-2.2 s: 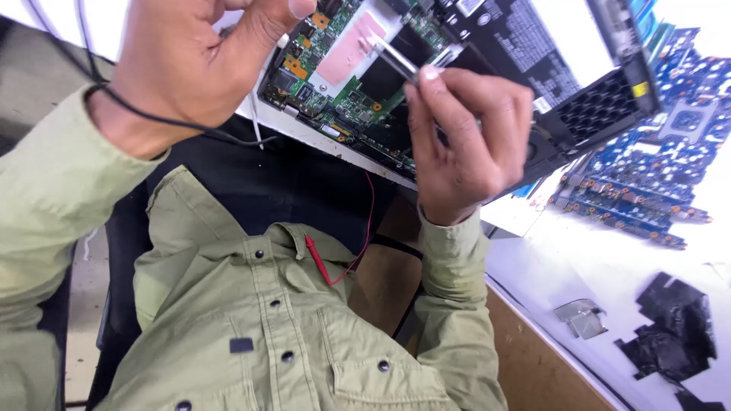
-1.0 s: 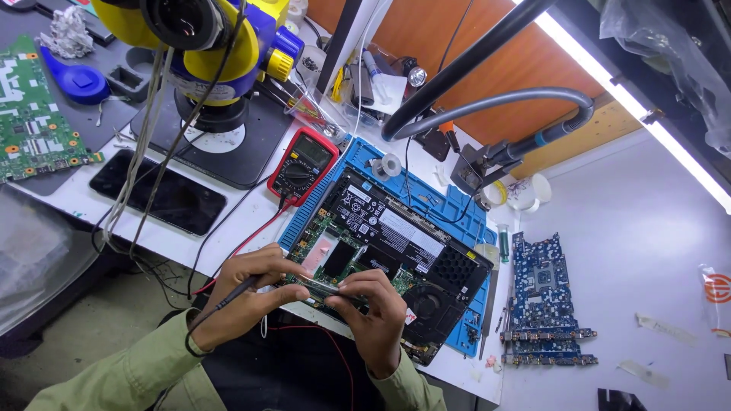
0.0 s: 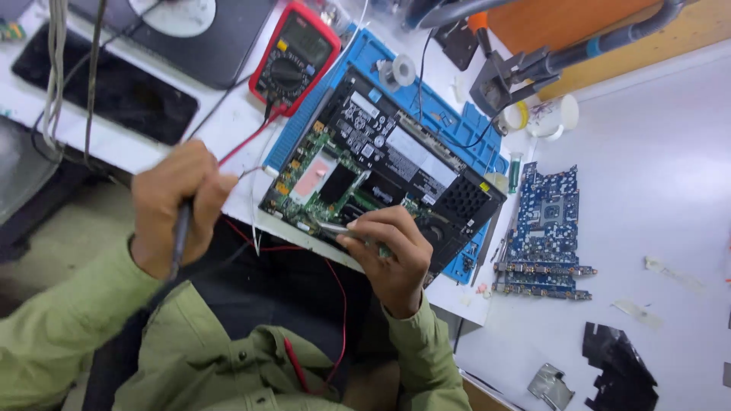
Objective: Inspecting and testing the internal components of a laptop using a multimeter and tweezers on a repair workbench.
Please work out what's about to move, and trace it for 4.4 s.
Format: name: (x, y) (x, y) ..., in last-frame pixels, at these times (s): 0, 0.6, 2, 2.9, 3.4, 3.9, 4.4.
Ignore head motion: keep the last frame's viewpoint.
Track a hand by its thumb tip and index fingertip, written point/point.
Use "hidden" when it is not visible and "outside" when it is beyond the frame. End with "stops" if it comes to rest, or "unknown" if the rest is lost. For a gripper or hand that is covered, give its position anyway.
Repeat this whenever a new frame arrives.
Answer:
metal tweezers: (338, 229) (314, 240) (316, 273) (308, 235) (345, 196) (331, 185) (330, 182)
black multimeter probe: (182, 232) (212, 248) (185, 198) (223, 251) (231, 166) (204, 136) (234, 156)
left hand: (236, 166)/(219, 198) (299, 231)/(303, 224) (235, 164)/(236, 189) (285, 232)/(286, 226) (268, 142)/(277, 130) (239, 124)/(278, 127) (275, 136)/(292, 129)
right hand: (340, 230)/(346, 227) (316, 256)/(317, 245) (331, 278)/(322, 275) (320, 246)/(322, 247) (348, 203)/(349, 193) (339, 195)/(343, 186) (340, 190)/(343, 183)

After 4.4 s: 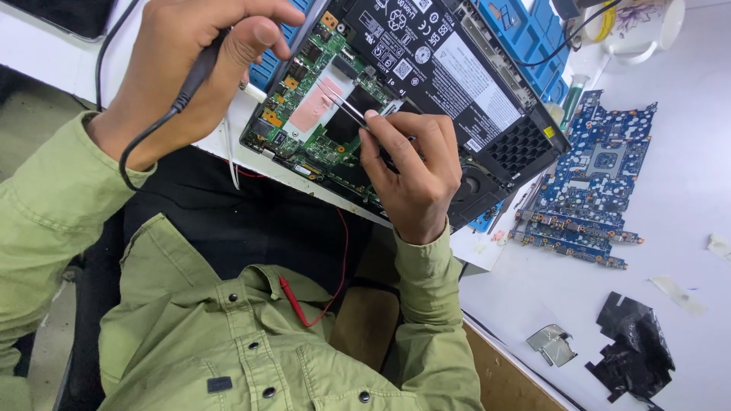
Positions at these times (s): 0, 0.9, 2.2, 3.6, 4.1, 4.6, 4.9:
black multimeter probe: (202, 69) (229, 90) (231, 96) (231, 98) (232, 97) (234, 79) (237, 80)
left hand: (270, 36)/(296, 20) (290, 46)/(298, 29) (293, 50)/(296, 32) (289, 51)/(294, 34) (290, 51)/(295, 35) (288, 56)/(304, 23) (290, 54)/(306, 18)

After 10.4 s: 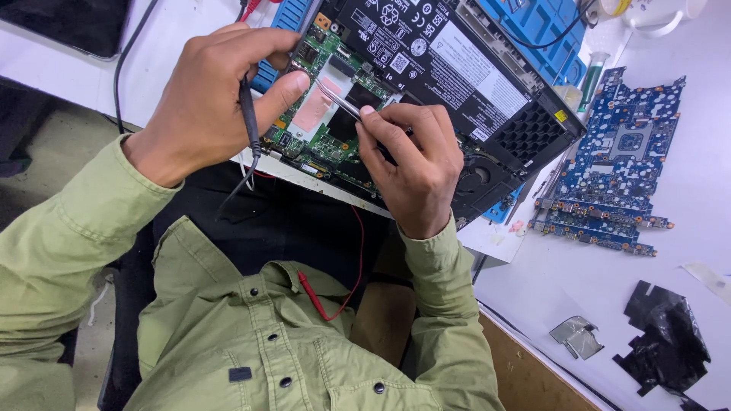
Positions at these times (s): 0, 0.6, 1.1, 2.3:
metal tweezers: (346, 106) (348, 106) (353, 108) (379, 115)
black multimeter probe: (249, 113) (250, 110) (264, 107) (264, 106)
right hand: (360, 117)/(368, 119) (359, 117)/(369, 121) (359, 127)/(370, 121) (384, 142)/(396, 130)

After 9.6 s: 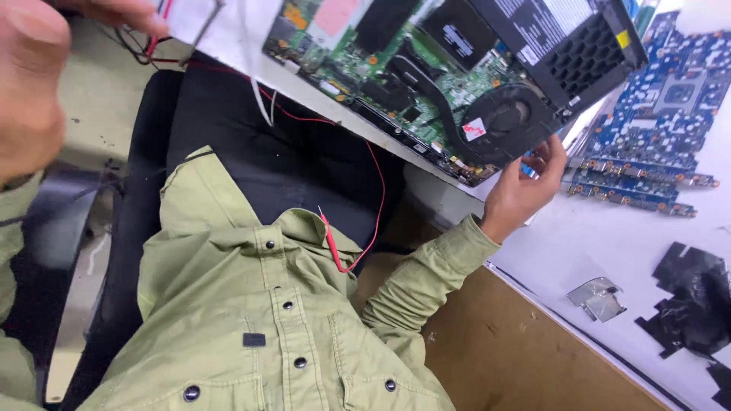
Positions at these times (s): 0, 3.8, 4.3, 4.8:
black multimeter probe: (208, 25) hidden hidden outside
red multimeter probe: (332, 244) (456, 191) (455, 196) (476, 219)
right hand: (528, 153)/(555, 131) (455, 162)/(449, 160) (454, 165)/(448, 163) (476, 200)/(479, 185)

